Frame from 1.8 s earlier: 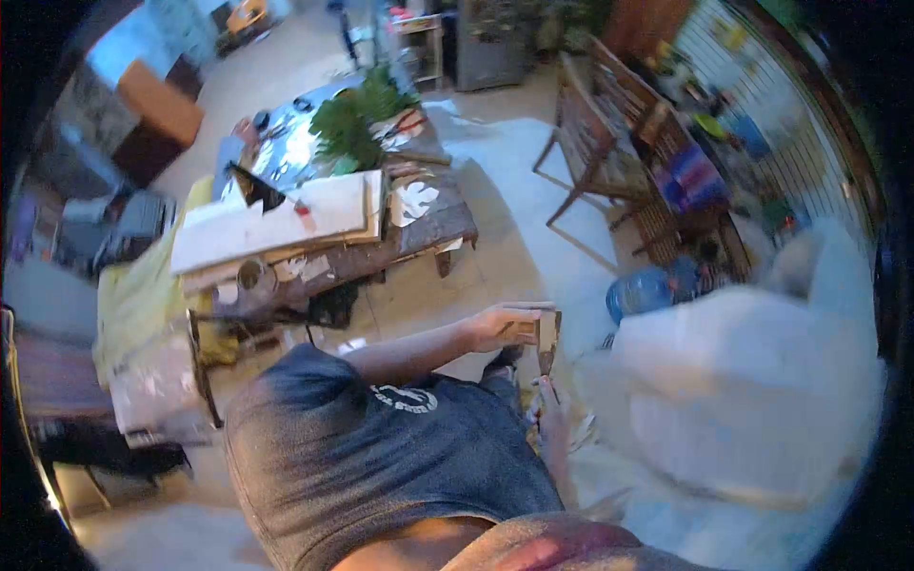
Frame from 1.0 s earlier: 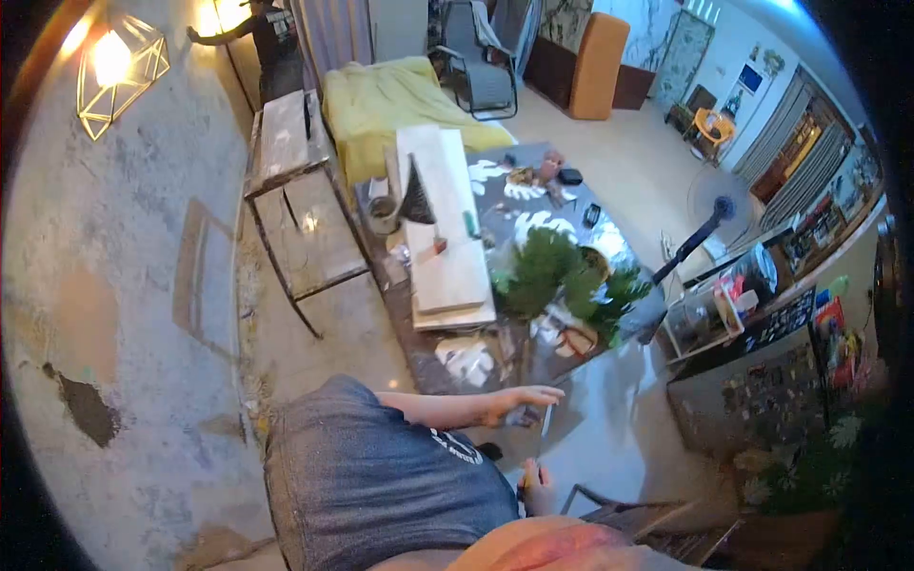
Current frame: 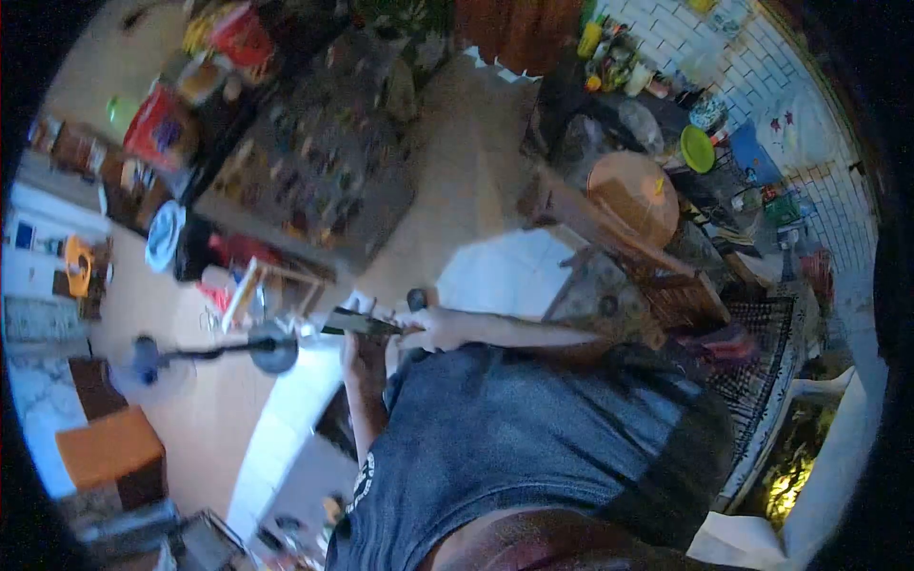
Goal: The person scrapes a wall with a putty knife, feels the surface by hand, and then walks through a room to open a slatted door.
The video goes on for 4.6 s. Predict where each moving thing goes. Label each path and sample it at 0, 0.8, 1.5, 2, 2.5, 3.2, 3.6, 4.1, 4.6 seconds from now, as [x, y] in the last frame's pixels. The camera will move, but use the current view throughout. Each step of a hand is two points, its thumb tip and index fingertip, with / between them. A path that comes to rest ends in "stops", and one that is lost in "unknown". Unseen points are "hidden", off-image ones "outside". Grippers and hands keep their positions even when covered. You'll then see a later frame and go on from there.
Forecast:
putty knife with yellow handle: [371, 325] [458, 29] outside outside outside outside outside outside outside
orange curtain: [517, 33] [517, 33] [517, 33] outside outside outside outside outside outside
left hand: [350, 330]/[357, 302] [459, 24]/[465, 31] outside outside outside outside outside outside outside
right hand: [401, 344]/[398, 337] [536, 48]/[534, 58] outside outside outside outside outside outside outside

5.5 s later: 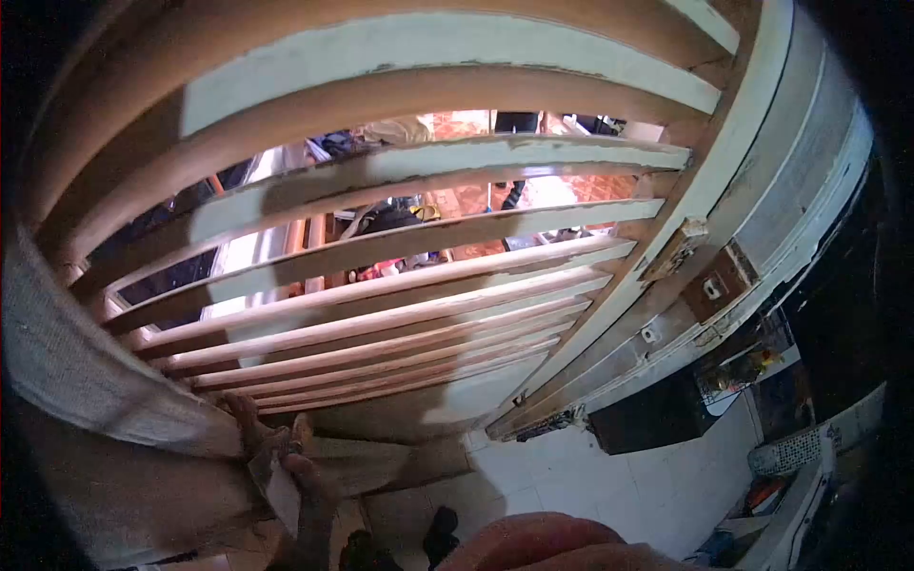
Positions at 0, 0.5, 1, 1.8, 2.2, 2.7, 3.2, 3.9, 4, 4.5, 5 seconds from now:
putty knife with yellow handle: hidden hidden hidden [251, 472] [265, 439] [300, 442] [295, 426] [288, 421] [282, 435] [282, 419] [287, 426]
white and beige curtain: hidden hidden hidden [90, 454] [105, 431] [137, 355] [156, 344] [150, 322] [141, 326] [130, 309] [115, 309]
right hand: [543, 474]/[540, 480] [544, 479]/[540, 487] [550, 495]/[543, 503] [544, 529]/[536, 536] [541, 561]/[529, 565] [514, 474]/[510, 478] [496, 560]/[496, 563] [508, 560]/[508, 562] [509, 561]/[508, 564] [520, 564]/[518, 567] [509, 562]/[508, 566]

